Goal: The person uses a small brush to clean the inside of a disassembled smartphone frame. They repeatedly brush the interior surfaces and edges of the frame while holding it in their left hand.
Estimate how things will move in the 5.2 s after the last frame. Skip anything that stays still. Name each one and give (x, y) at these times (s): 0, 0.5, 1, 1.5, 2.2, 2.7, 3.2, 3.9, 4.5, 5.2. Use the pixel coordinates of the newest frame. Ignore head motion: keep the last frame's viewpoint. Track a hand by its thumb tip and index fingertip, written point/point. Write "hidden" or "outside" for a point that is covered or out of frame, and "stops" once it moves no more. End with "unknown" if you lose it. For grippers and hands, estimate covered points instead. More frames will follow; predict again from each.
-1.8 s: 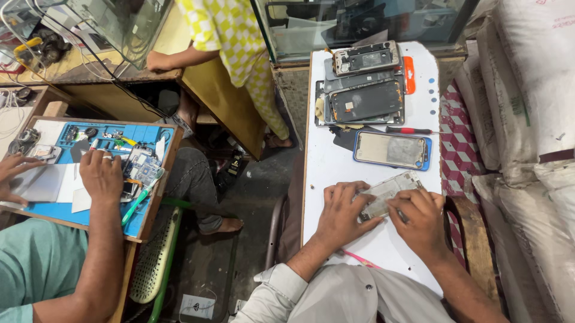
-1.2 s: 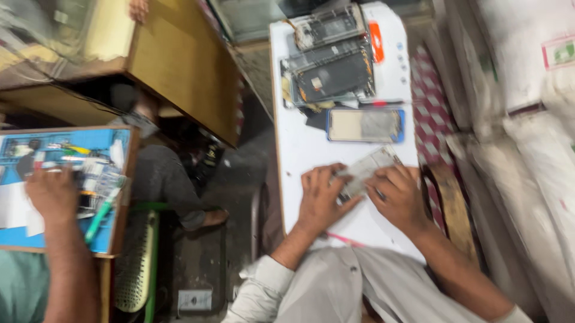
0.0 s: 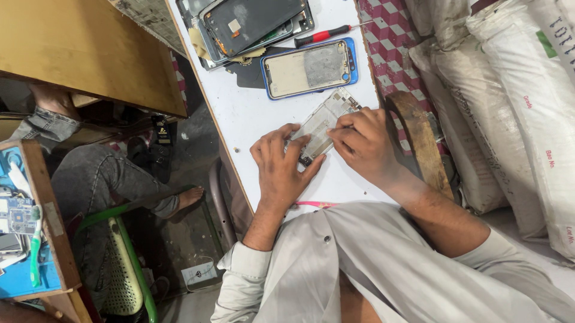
silver smartphone frame: (324, 127) (323, 126) (323, 129) (323, 128) (322, 129) (310, 127) (314, 128) stops
right hand: (332, 137)/(331, 134) (333, 134)/(331, 129) (335, 129)/(334, 123) (334, 130)/(332, 125) (335, 128)/(332, 125) (326, 130)/(323, 124) (326, 136)/(321, 131) (325, 136)/(319, 131) (327, 133)/(321, 126) (324, 138)/(317, 132)

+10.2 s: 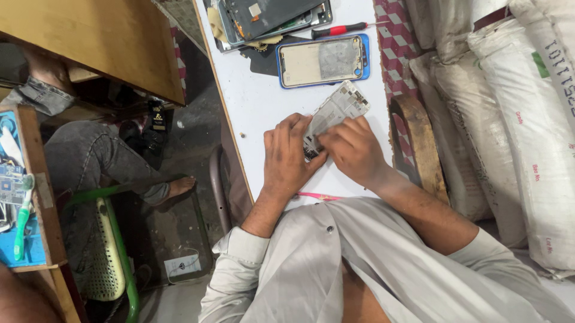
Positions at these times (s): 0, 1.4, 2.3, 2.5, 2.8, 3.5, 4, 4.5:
right hand: (328, 135)/(325, 132) (330, 140)/(321, 137) (325, 139)/(318, 136) (324, 140)/(318, 138) (325, 140)/(320, 138) (325, 140)/(318, 138) (325, 142)/(319, 139) (324, 144)/(320, 142)

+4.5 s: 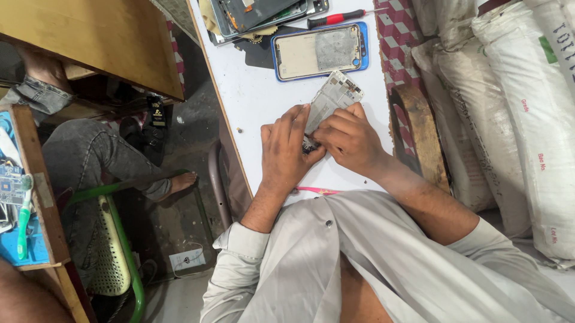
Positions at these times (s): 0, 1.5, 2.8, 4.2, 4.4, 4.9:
silver smartphone frame: (330, 110) (318, 112) (322, 116) stops

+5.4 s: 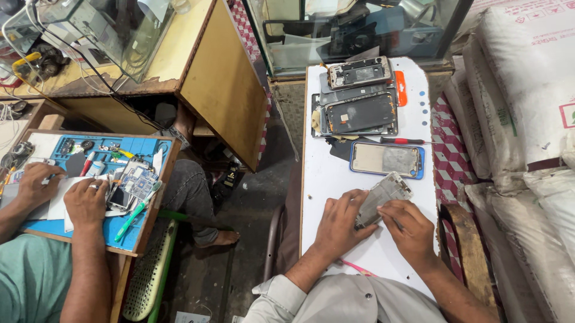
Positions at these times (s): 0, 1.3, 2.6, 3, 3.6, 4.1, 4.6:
left hand: (375, 230)/(366, 191) (372, 232)/(367, 191) (375, 231)/(366, 191) (373, 230)/(366, 191) (372, 229)/(365, 190) (374, 230)/(366, 190) (368, 218)/(368, 198)
right hand: (380, 215)/(380, 207) (374, 224)/(367, 220) (376, 220)/(370, 217) (375, 222)/(370, 216) (371, 222)/(370, 215) (378, 216)/(374, 209) (381, 213)/(382, 204)

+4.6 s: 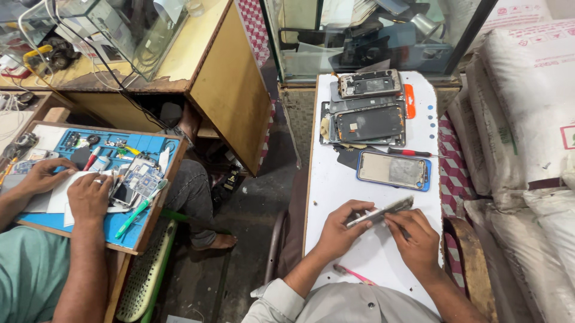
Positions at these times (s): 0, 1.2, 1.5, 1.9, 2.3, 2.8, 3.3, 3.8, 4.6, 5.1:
left hand: (373, 226)/(374, 207) (354, 203)/(375, 197) (359, 206)/(376, 198) (364, 213)/(381, 204) (362, 210)/(378, 202) (363, 207)/(375, 197) (369, 212)/(379, 202) (370, 217)/(381, 202) (370, 214)/(381, 203) (365, 214)/(375, 201)

